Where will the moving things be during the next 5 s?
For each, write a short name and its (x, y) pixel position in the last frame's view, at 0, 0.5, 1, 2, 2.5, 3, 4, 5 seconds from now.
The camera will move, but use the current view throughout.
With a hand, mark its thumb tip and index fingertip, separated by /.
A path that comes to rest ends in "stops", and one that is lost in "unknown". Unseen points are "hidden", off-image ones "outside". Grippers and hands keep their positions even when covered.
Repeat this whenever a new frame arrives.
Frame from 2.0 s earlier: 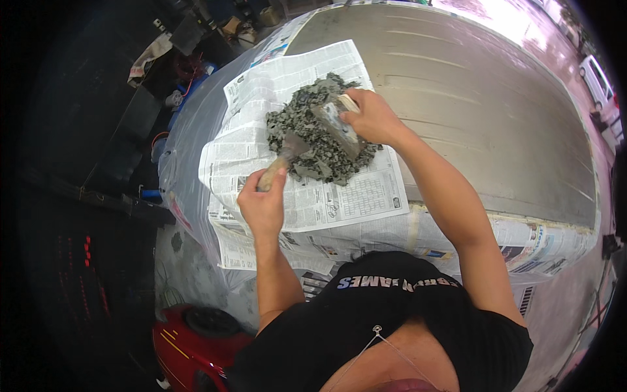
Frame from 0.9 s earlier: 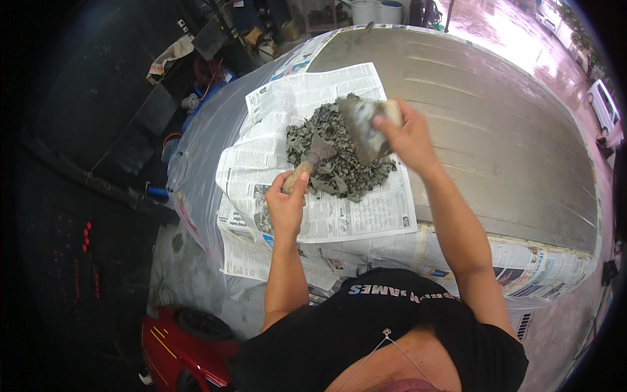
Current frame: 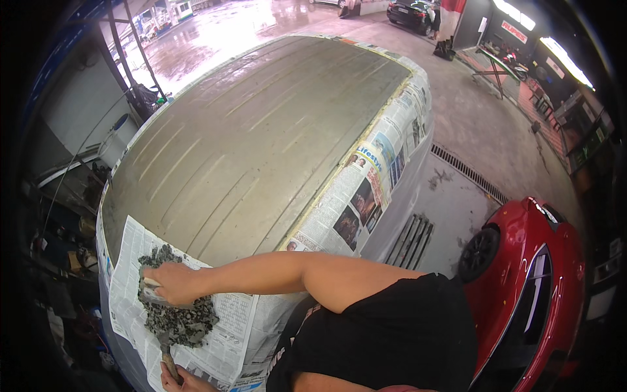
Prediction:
wide metal scraper with pale grip: (151, 291) (173, 294) (134, 309) (228, 263) (237, 272) (263, 231) (289, 102) (252, 126)
narrow putty knife with wooden handle: (166, 351) (173, 347) (178, 367) (189, 350) (218, 329) (239, 310) (246, 312) (245, 314)
left hand: (174, 365)/(162, 366) (187, 362)/(171, 355) (193, 382)/(177, 375) (202, 355)/(195, 350) (233, 340)/(221, 335) (256, 314)/(242, 310) (264, 313)/(247, 315) (263, 315)/(250, 316)
right hand: (160, 295)/(151, 281) (169, 290)/(164, 282) (145, 309)/(143, 300) (229, 258)/(225, 249) (237, 263)/(234, 258) (264, 221)/(261, 213) (288, 96)/(282, 95) (252, 117)/(246, 114)

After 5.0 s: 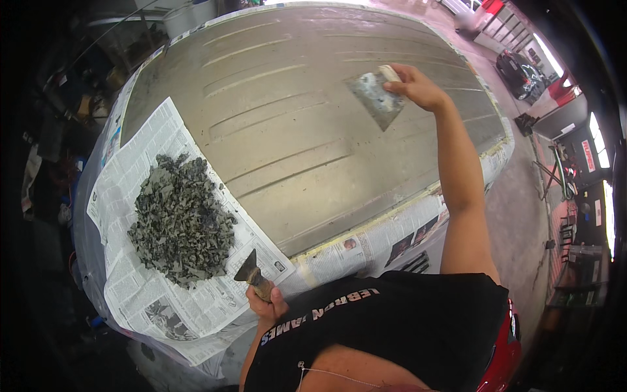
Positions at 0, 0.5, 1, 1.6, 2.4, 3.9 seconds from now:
wide metal scraper with pale grip: (378, 96) (387, 135) (340, 154) (184, 221) (319, 154) (490, 291)
narrow putty knife with wooden handle: (255, 277) (254, 275) (258, 274) (236, 288) (251, 281) hidden
left hand: (274, 289)/(257, 280) (272, 289)/(257, 278) (275, 288)/(261, 277) (263, 298)/(247, 281) (271, 295)/(262, 285) (439, 235)/(436, 215)
right hand: (385, 88)/(378, 79) (394, 126)/(393, 117) (345, 142)/(340, 135) (188, 205)/(187, 187) (329, 150)/(335, 144) (493, 295)/(495, 286)

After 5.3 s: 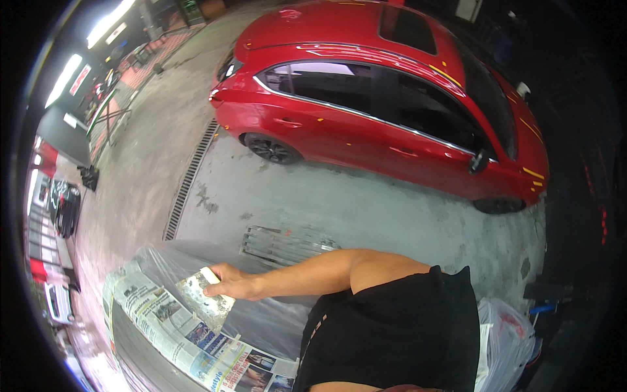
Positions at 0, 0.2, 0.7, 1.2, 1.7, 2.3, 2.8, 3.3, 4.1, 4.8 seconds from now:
wide metal scraper with pale grip: (206, 297) (202, 307) (198, 326) (203, 337) (212, 360) (214, 361) (212, 354) (208, 353) (210, 349) (212, 349)
left hand: (220, 361)/(210, 367) (227, 373)/(219, 379) outside outside outside stops
right hand: (204, 293)/(197, 287) (202, 305)/(195, 299) (199, 322)/(189, 318) (199, 329)/(193, 325) (204, 355)/(198, 353) (206, 357)/(200, 355) (204, 350)/(198, 349) (201, 349)/(196, 348) (203, 344)/(197, 344) (205, 345)/(199, 344)

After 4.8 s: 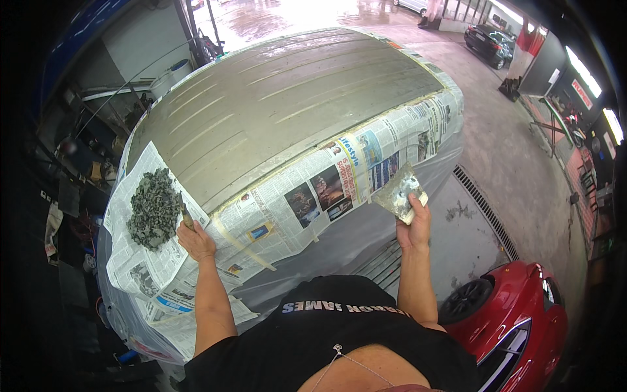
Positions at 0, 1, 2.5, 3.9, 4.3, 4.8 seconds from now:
right hand: (412, 195)/(411, 184) (399, 194)/(399, 181) (409, 199)/(407, 189) (412, 202)/(409, 193) stops

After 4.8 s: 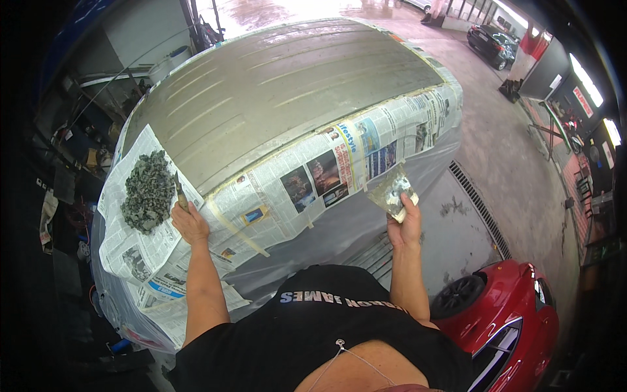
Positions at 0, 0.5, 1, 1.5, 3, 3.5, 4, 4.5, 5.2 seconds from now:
wide metal scraper with pale grip: (392, 192) (390, 194) (408, 210) (442, 223) (407, 105) (404, 107) (399, 106) (411, 107) (402, 108)
narrow putty knife with wooden handle: (180, 193) (181, 193) (183, 195) (172, 202) (265, 144) stops
left hand: (190, 204)/(178, 202) (191, 203)/(179, 201) (193, 204)/(181, 202) (186, 207)/(173, 207) (282, 144)/(264, 150) (281, 145)/(263, 150) (283, 142)/(265, 147) stops
right hand: (404, 194)/(402, 185) (401, 195)/(399, 186) (413, 211)/(413, 203) (449, 226)/(452, 223) (412, 105)/(412, 105) (407, 106)/(407, 106) (403, 105)/(404, 105) (416, 106)/(417, 106) (405, 107)/(406, 107)

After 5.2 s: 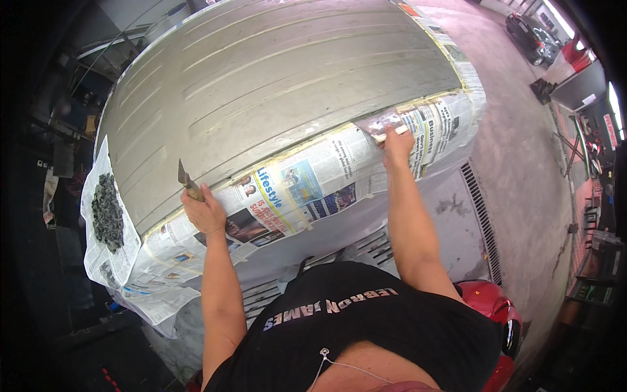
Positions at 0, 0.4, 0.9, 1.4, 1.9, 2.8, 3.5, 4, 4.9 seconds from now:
wide metal scraper with pale grip: (382, 124) (382, 124) (402, 120) (397, 121) (395, 118) (397, 116) (213, 107) (94, 196) (97, 224)
narrow putty knife with wooden handle: (188, 182) (188, 180) (190, 180) (190, 179) (191, 179) (189, 179) (147, 231) (142, 234) (88, 242)
left hand: (204, 185)/(187, 188) (203, 184)/(188, 187) (204, 183)/(188, 186) (205, 183)/(188, 186) (204, 183)/(189, 186) (203, 183)/(189, 185) (155, 227)/(152, 230) (148, 233)/(144, 239) (90, 249)/(99, 245)
right hand: (387, 124)/(390, 123) (388, 126)/(390, 123) (409, 122)/(409, 121) (402, 120)/(403, 120) (399, 119)/(401, 117) (399, 117)/(400, 114) (216, 111)/(220, 101) (93, 194)/(94, 189) (98, 222)/(97, 217)

